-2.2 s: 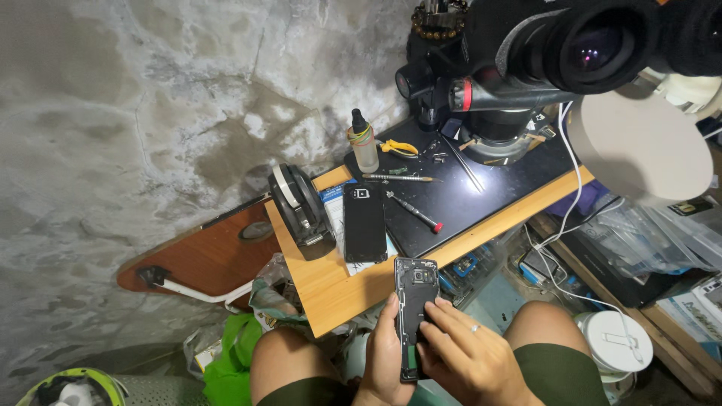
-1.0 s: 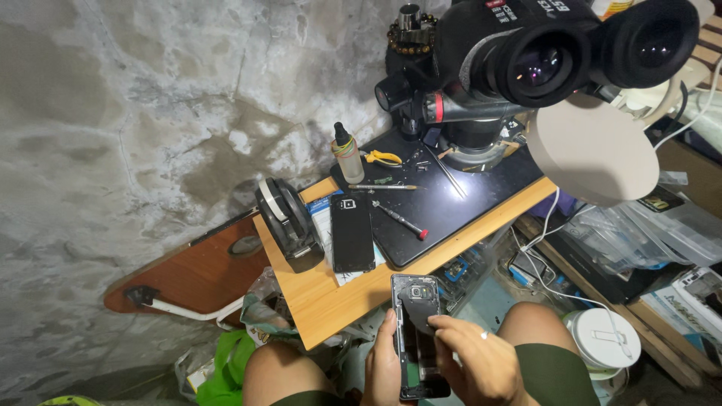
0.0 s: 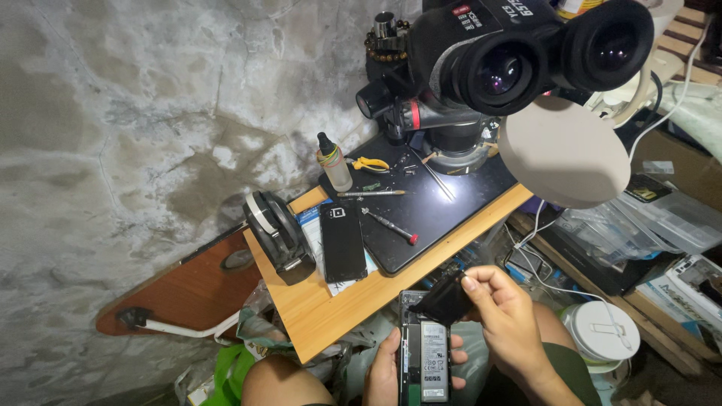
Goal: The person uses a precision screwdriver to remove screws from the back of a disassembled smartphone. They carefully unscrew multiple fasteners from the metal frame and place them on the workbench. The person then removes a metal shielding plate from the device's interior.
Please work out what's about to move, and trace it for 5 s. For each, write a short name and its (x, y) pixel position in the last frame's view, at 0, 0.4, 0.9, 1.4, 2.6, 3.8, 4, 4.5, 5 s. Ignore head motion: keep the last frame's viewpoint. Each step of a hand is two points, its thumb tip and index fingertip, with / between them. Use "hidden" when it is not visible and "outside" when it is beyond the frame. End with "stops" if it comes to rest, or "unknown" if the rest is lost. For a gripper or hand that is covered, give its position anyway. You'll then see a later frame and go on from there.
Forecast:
opened smartphone: (425, 355) (423, 357) (423, 357) (424, 361) (423, 367) (406, 350) (397, 347) (333, 339) (351, 330)
black phone shielding plate: (442, 301) (430, 318) (434, 324) (431, 328) (433, 330) (463, 312) (443, 306) (352, 229) (334, 235)
left hand: (393, 327)/(443, 323) (398, 335)/(417, 308) (400, 337)/(413, 313) (407, 341)/(418, 318) (400, 339)/(403, 311) (374, 322)/(421, 314) (372, 329)/(407, 321) (283, 326)/(328, 295) (311, 310)/(353, 288)
right hand: (469, 284)/(460, 283) (435, 341)/(441, 322) (436, 337)/(444, 315) (429, 336)/(440, 321) (436, 342)/(442, 329) (464, 303)/(449, 305) (457, 305)/(453, 295) (362, 232)/(367, 226) (395, 287)/(392, 282)

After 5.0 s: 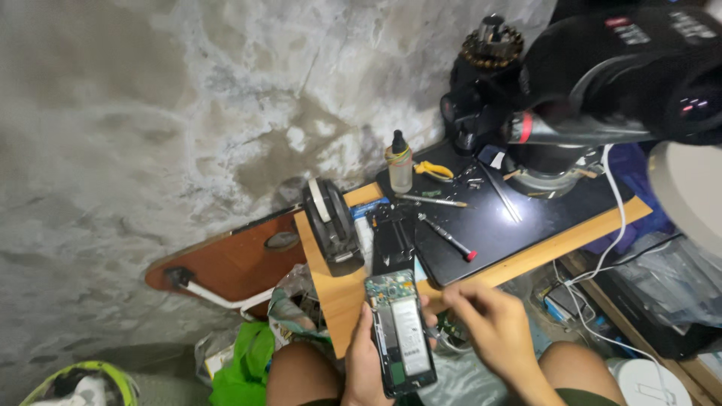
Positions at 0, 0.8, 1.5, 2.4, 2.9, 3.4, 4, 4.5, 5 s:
opened smartphone: (400, 333) (466, 343) (451, 338) (415, 325) (434, 333) (438, 337) (431, 337) (426, 337) (431, 342)
precision screwdriver with red cap: (449, 237) (449, 237) (449, 237) (482, 259) (499, 336) (491, 338) (500, 337) (518, 326) (517, 332)
left hand: (363, 304)/(409, 291) (428, 308)/(479, 309) (442, 339)/(443, 303) (378, 311)/(419, 294) (399, 317)/(444, 305) (405, 319)/(450, 312) (396, 319)/(442, 306) (392, 321)/(433, 301) (396, 324)/(435, 306)
right hand: (453, 300)/(449, 294) (484, 339)/(474, 334) (475, 334)/(468, 329) (503, 280)/(495, 271) (500, 344)/(502, 331) (493, 341)/(498, 334) (504, 342)/(507, 330) (534, 329)/(529, 324) (534, 339)/(530, 331)

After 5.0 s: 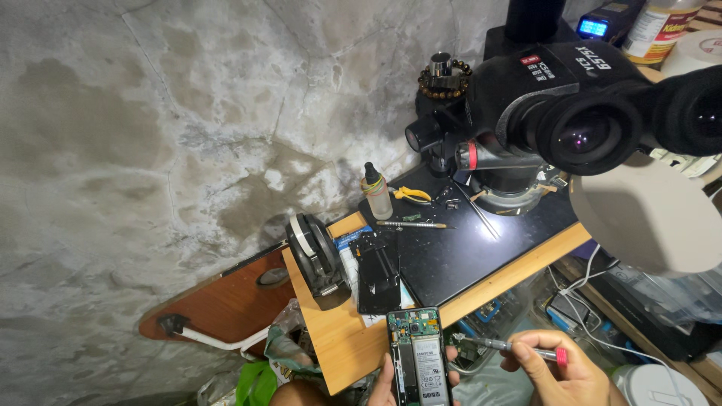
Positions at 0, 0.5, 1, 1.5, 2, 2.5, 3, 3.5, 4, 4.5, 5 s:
precision screwdriver with red cap: (510, 346) (503, 347) (480, 387) (466, 395) (458, 391) (455, 389) (458, 381) (448, 385) stops
left hand: (383, 352)/(421, 329) (384, 353)/(425, 330) (385, 353)/(425, 332) (387, 348)/(426, 327) (389, 350)/(431, 329) (392, 349)/(431, 329) (401, 353)/(437, 336) (394, 350)/(433, 335) stops
right hand: (522, 352)/(518, 345) (511, 358)/(511, 340) (482, 389)/(491, 385) (465, 401)/(475, 398) (459, 400)/(469, 398) (456, 402)/(464, 402) (459, 384)/(481, 386) (449, 391)/(446, 369) (453, 401)/(443, 380) (450, 392)/(445, 374) (446, 400)/(441, 372)

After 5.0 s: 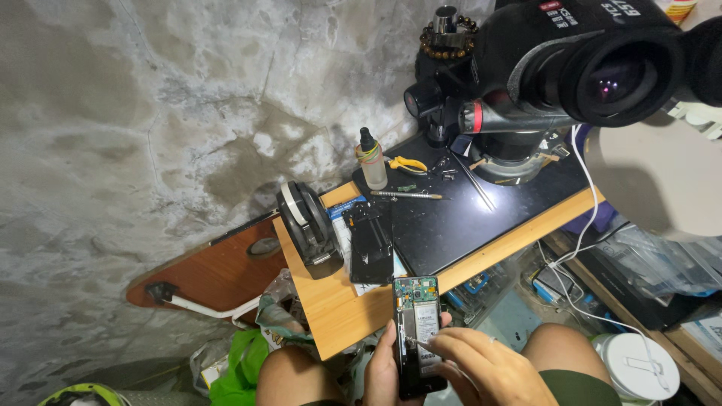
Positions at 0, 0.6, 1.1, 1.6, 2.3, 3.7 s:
precision screwdriver with red cap: (439, 351) (442, 348) (470, 340) (457, 343) (456, 339) (478, 335)
left hand: (388, 321)/(427, 307) (391, 320)/(430, 305) (388, 317)/(429, 310) (384, 315)/(424, 304) (382, 315)/(429, 304) (417, 328)/(420, 323)
right hand: (440, 368)/(435, 342) (445, 362)/(443, 338) (472, 352)/(466, 335) (464, 354)/(461, 341) (464, 346)/(462, 335) (483, 348)/(485, 337)

